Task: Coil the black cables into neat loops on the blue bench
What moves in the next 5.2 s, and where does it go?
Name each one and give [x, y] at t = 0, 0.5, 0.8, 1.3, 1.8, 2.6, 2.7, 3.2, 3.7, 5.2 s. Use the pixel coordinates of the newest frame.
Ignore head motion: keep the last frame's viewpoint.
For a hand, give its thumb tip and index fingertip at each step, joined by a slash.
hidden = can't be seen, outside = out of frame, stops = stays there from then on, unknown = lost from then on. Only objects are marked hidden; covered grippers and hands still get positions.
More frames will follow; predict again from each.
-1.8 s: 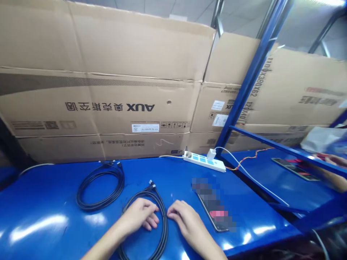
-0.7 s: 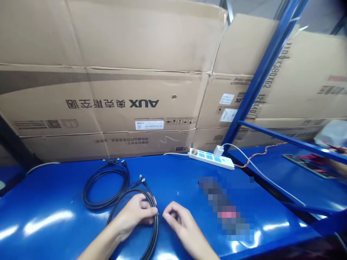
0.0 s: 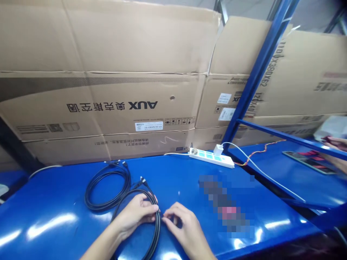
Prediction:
black cable coil: [135, 222] [136, 224] [138, 229] [135, 237] [129, 236] [120, 235] [120, 236] [120, 240] [120, 241] [121, 243]
short black twist tie: [162, 217] [170, 207] [179, 187] [172, 187] [165, 186] stops
long black twist tie: hidden hidden hidden hidden hidden [155, 240] [156, 240] [150, 246] [155, 243] [154, 236]
left hand: [161, 206]/[156, 201] [163, 210]/[158, 204] [162, 208]/[155, 218] [116, 222]/[112, 234] unknown
right hand: [164, 217]/[162, 219] [174, 204]/[172, 210] [186, 189]/[183, 191] [154, 223]/[152, 208] [168, 223]/[163, 211] [162, 238]/[155, 225] [163, 237]/[155, 226] [159, 245]/[143, 257] [160, 234]/[157, 217] [158, 218]/[164, 229]

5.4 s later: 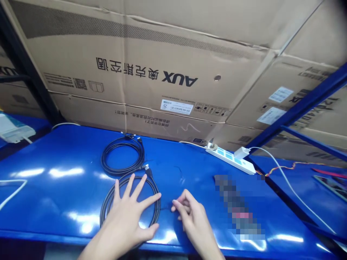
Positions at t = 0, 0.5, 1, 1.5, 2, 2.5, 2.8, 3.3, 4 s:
long black twist tie: [165, 209] [170, 209] [165, 209] [163, 217] [165, 212] [167, 219] [162, 223] [168, 209] [162, 214]
right hand: [173, 197]/[177, 208] [182, 208]/[177, 205] [175, 206]/[168, 208] [171, 211]/[167, 219] [171, 207]/[173, 216] [179, 222]/[174, 224] [170, 233]/[169, 243] [181, 204]/[179, 213] [174, 223]/[168, 235]

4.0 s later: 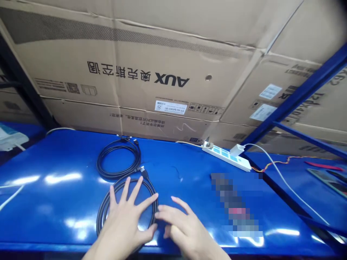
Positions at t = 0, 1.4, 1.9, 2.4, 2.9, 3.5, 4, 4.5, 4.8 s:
black cable coil: [127, 209] [132, 211] [136, 212] [141, 229] [143, 232] [150, 219] [143, 229] [156, 229] [149, 239]
long black twist tie: [157, 217] [177, 215] [195, 181] [190, 174] stops
left hand: [146, 223]/[157, 195] [147, 237]/[160, 214] [135, 212]/[132, 205] [123, 204]/[118, 215] [101, 215]/[112, 199] [104, 215]/[104, 217] [100, 214]/[104, 218] [61, 207]/[70, 209] [118, 199]/[120, 205]
right hand: [170, 225]/[165, 238] [192, 208]/[191, 217] [204, 184]/[200, 182] [161, 199]/[160, 194] [184, 235]/[175, 197] [190, 209]/[181, 194] [181, 213]/[172, 199] [204, 193]/[196, 182] [179, 203]/[168, 196]

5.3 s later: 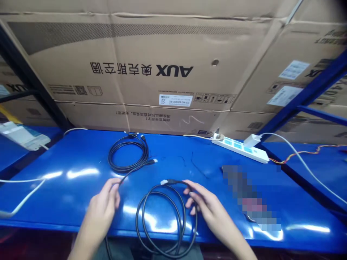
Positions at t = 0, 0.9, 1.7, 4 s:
black cable coil: [160, 218] [153, 217] [154, 213] hidden
long black twist tie: [198, 167] [198, 167] [198, 167] [186, 199]
left hand: [118, 185]/[122, 185] [138, 246]/outside [142, 238]/[132, 252] unknown
right hand: [191, 189]/[182, 180] [170, 249]/[180, 250] [172, 200]/[171, 188] [195, 196]/[184, 194]

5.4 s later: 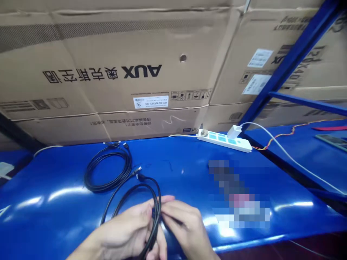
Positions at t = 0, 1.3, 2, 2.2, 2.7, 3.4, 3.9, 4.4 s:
black cable coil: [132, 220] [124, 221] [122, 225] stops
long black twist tie: hidden [156, 211] [150, 221] [152, 222] [154, 219] [154, 219] [153, 224] [155, 222]
left hand: [155, 204]/[173, 197] [156, 209]/[152, 222] [155, 210]/[149, 225] [157, 211]/[149, 224] [157, 214]/[150, 224] [157, 214]/[150, 223] [157, 216]/[149, 225] [157, 217]/[150, 226]
right hand: [160, 211]/[151, 215] [157, 215]/[163, 212] [152, 222]/[158, 227] [149, 226]/[160, 212] [163, 220]/[156, 221] [167, 216]/[163, 203] [159, 229]/[161, 230] [166, 223]/[159, 217]

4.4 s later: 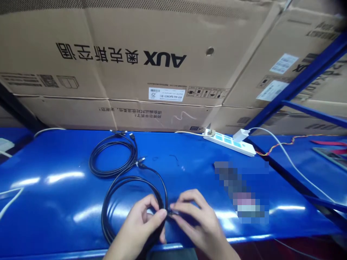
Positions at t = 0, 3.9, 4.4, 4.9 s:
black cable coil: [134, 212] hidden [123, 203] [119, 205]
short black twist tie: [175, 158] [166, 214] [159, 202] [151, 191]
long black twist tie: [171, 212] hidden [102, 186] [95, 190]
right hand: [176, 214]/[171, 207] [155, 208]/[148, 219] [144, 201]/[143, 220] [151, 191]/[151, 192]

